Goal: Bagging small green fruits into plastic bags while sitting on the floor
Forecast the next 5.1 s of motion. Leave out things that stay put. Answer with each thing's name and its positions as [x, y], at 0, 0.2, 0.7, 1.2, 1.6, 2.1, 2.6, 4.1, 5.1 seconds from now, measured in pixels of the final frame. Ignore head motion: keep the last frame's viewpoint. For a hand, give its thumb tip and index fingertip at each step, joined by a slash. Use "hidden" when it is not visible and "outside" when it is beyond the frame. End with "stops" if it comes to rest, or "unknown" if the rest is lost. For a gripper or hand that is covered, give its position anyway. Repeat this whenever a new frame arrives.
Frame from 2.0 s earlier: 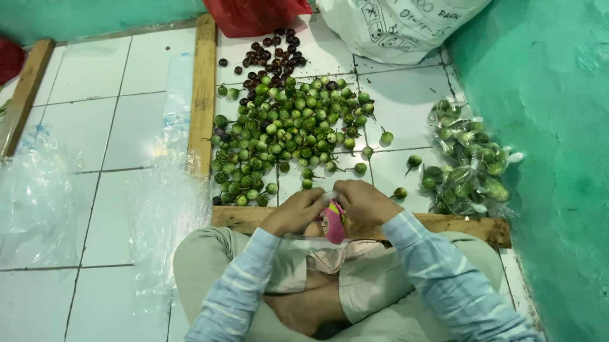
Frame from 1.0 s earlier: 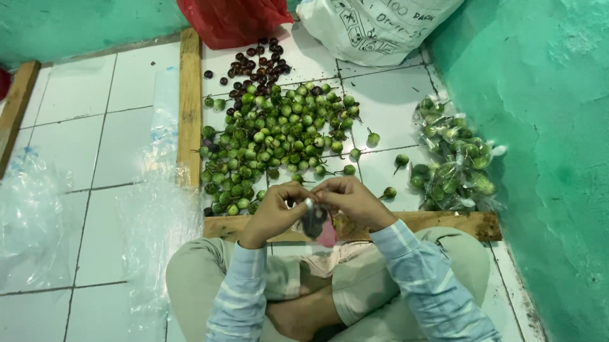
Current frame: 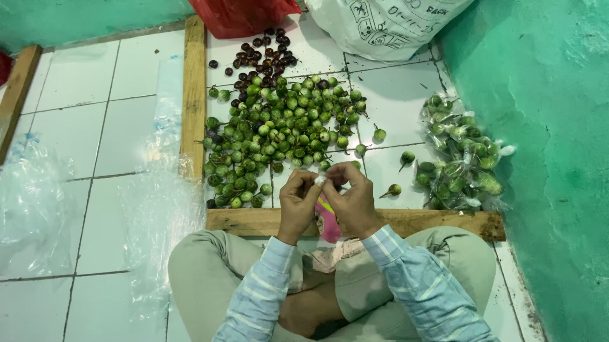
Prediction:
small clear plastic bag of fruits: [324, 186] [323, 186] [337, 176] [411, 133] [479, 121] [475, 130] stops
pink cloth: [327, 221] [327, 221] [327, 221] [327, 221] [327, 221] [327, 221] [327, 221] [354, 161] [317, 173]
left hand: [322, 179]/[322, 178] [321, 181]/[321, 184] [329, 173]/[325, 167] [407, 134]/[400, 128] [479, 124]/[468, 113] [462, 135]/[462, 123] [336, 191]/[334, 181] [345, 200]/[339, 187] [329, 185]/[330, 178]
right hand: [327, 180]/[325, 173] [325, 181]/[324, 178] [336, 192]/[341, 161] [414, 138]/[437, 118] [479, 132]/[512, 115] [473, 133]/[488, 125] [389, 157]/[394, 142] [360, 171]/[361, 149] [318, 179]/[323, 168]

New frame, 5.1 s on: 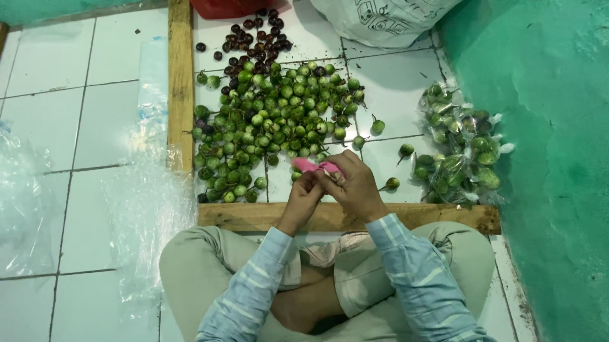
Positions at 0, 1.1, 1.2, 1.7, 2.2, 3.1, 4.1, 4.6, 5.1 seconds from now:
pink cloth: [316, 168] [343, 155] [356, 147] [315, 162] [311, 175] [352, 153] [341, 157] [344, 148] [338, 146]
small round green fruit: hidden [330, 179] [321, 173] hidden hidden [308, 209] stops
left hand: [326, 179]/[328, 171] [321, 175]/[333, 179] [311, 169]/[328, 174] [319, 177]/[327, 184] [320, 175]/[322, 180] [318, 214]/[299, 215] [311, 178]/[303, 173] [309, 158]/[304, 151] [309, 162]/[308, 145]
right hand: [316, 174]/[321, 162] [345, 149]/[342, 160] [369, 143]/[358, 157] [323, 170]/[325, 169] [318, 176]/[319, 167] [356, 144]/[355, 147] [343, 150]/[341, 151] [346, 141]/[345, 145] [345, 133]/[338, 145]

